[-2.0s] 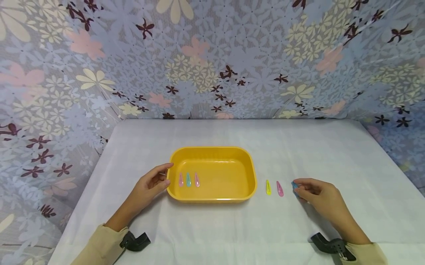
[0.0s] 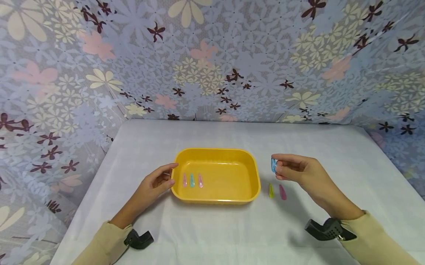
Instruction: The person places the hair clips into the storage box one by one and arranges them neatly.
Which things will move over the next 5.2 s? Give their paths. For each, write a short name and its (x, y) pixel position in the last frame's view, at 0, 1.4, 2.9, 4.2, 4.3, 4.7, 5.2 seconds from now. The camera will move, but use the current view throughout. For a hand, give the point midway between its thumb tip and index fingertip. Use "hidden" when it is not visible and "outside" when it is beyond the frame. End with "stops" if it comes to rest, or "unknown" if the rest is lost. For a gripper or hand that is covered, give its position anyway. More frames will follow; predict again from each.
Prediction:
blue hair clip: (274, 165) (217, 168) (208, 180) stops
right hand: (278, 162) (222, 166) (212, 180) (289, 173) (289, 179) (287, 188) (284, 189)

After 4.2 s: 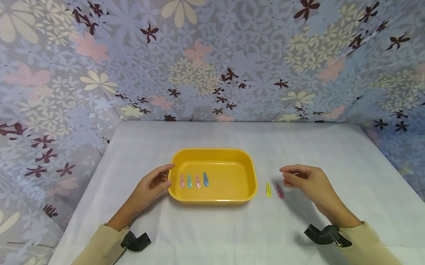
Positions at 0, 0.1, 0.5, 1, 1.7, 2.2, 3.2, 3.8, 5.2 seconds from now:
dark pink hair clip: (280, 191) (280, 191) (280, 191) (279, 189) (279, 189) (279, 189) (280, 190) (285, 180) (241, 169)
right hand: (285, 171) (285, 178) (284, 186) (281, 188) (280, 188) (280, 188) (281, 185) (287, 175) (243, 166)

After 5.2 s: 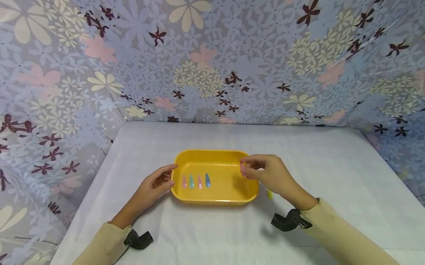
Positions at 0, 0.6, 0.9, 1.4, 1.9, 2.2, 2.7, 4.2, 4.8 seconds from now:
dark pink hair clip: (243, 169) (223, 173) (217, 175) (213, 180) stops
right hand: (245, 167) (226, 170) (220, 173) (216, 177) (217, 179) (217, 179) (219, 172) (273, 187) (272, 188)

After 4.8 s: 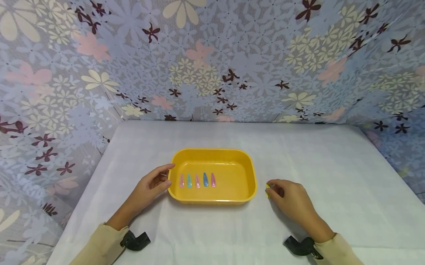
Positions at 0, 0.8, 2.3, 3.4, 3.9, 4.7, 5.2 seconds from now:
yellow hair clip: (268, 190) (267, 189) (269, 191) (274, 179) (265, 165) (228, 166) (219, 174)
right hand: (271, 187) (270, 185) (272, 184) (277, 172) (266, 159) (231, 162) (222, 170)

